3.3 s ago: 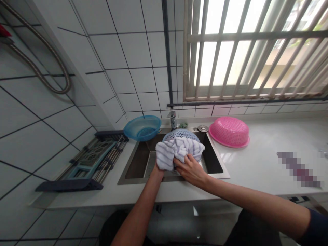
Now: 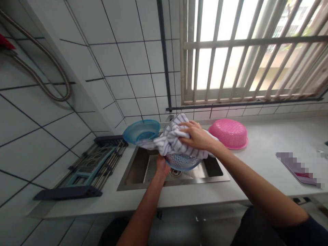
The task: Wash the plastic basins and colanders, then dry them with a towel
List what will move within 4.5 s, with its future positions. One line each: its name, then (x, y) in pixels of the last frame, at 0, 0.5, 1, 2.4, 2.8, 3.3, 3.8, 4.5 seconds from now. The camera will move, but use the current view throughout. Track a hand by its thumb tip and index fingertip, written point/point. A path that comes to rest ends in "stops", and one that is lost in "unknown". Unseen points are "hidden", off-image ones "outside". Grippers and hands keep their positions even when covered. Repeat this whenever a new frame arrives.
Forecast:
light blue perforated colander: (183, 154) (183, 149) (184, 157) hidden (180, 147) (177, 145) stops
white towel with gray stripes: (173, 139) (191, 136) (184, 148) (178, 155) (198, 133) (202, 147) (192, 168) (172, 196)
left hand: (163, 146)/(168, 144) (170, 147)/(172, 146) (171, 146)/(175, 146) unknown
right hand: (181, 138)/(176, 135) (195, 123)/(196, 108) (185, 151)/(182, 141) (181, 161)/(176, 155) (199, 128)/(198, 127) (206, 142)/(205, 144) (197, 164)/(198, 164) (176, 192)/(175, 185)

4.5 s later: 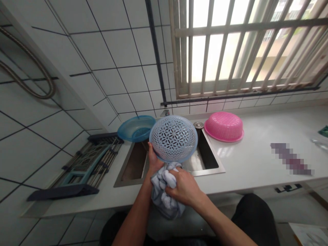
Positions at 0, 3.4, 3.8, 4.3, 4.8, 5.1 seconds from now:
light blue perforated colander: (173, 139) (225, 126) stops
white towel with gray stripes: (167, 191) hidden (171, 126) (179, 152) (172, 152) (172, 151)
translucent blue plastic basin: (136, 128) (145, 139) (178, 156) (183, 151) (180, 148) (181, 147)
left hand: (150, 141)/(161, 136) (140, 156)/(139, 151) (161, 152)/(164, 153) (170, 144)/(175, 146) (165, 140)/(170, 142) unknown

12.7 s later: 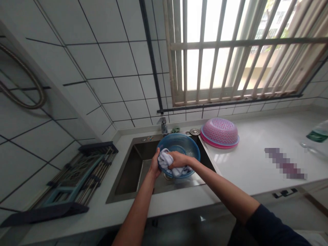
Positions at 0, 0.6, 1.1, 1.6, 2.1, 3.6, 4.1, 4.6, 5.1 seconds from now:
white towel with gray stripes: (170, 162) (200, 144) (194, 148) (184, 152) (196, 149) (166, 169) (169, 167) (196, 154) (168, 164)
translucent blue plastic basin: (179, 155) (180, 167) (178, 159) (156, 147) (161, 155) (161, 151) (167, 150) (161, 164) (168, 161)
left hand: (161, 148)/(168, 149) (171, 165)/(174, 150) (169, 154)/(163, 147) (159, 153)/(160, 149) (158, 160)/(156, 149) (143, 165)/(152, 168) (151, 170)/(155, 171) (134, 176)/(142, 180) (150, 169)/(151, 174)
right hand: (169, 168)/(166, 161) (192, 145)/(194, 136) (190, 147)/(188, 143) (186, 158)/(181, 151) (189, 134)/(195, 112) (163, 172)/(151, 170) (170, 173)/(156, 170) (186, 138)/(183, 135) (172, 168)/(156, 163)

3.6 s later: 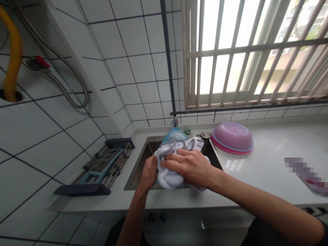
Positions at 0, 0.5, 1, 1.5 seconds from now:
white towel with gray stripes: (178, 162) (181, 160) (205, 153) (179, 157)
translucent blue plastic basin: (174, 146) (179, 147) (173, 159) (179, 156)
left hand: (159, 155)/(165, 160) (165, 161)/(167, 164) (151, 164)/(156, 170) (163, 161)/(164, 166)
right hand: (175, 164)/(165, 161) (181, 166)/(170, 161) (196, 138)/(194, 135) (183, 161)/(170, 155)

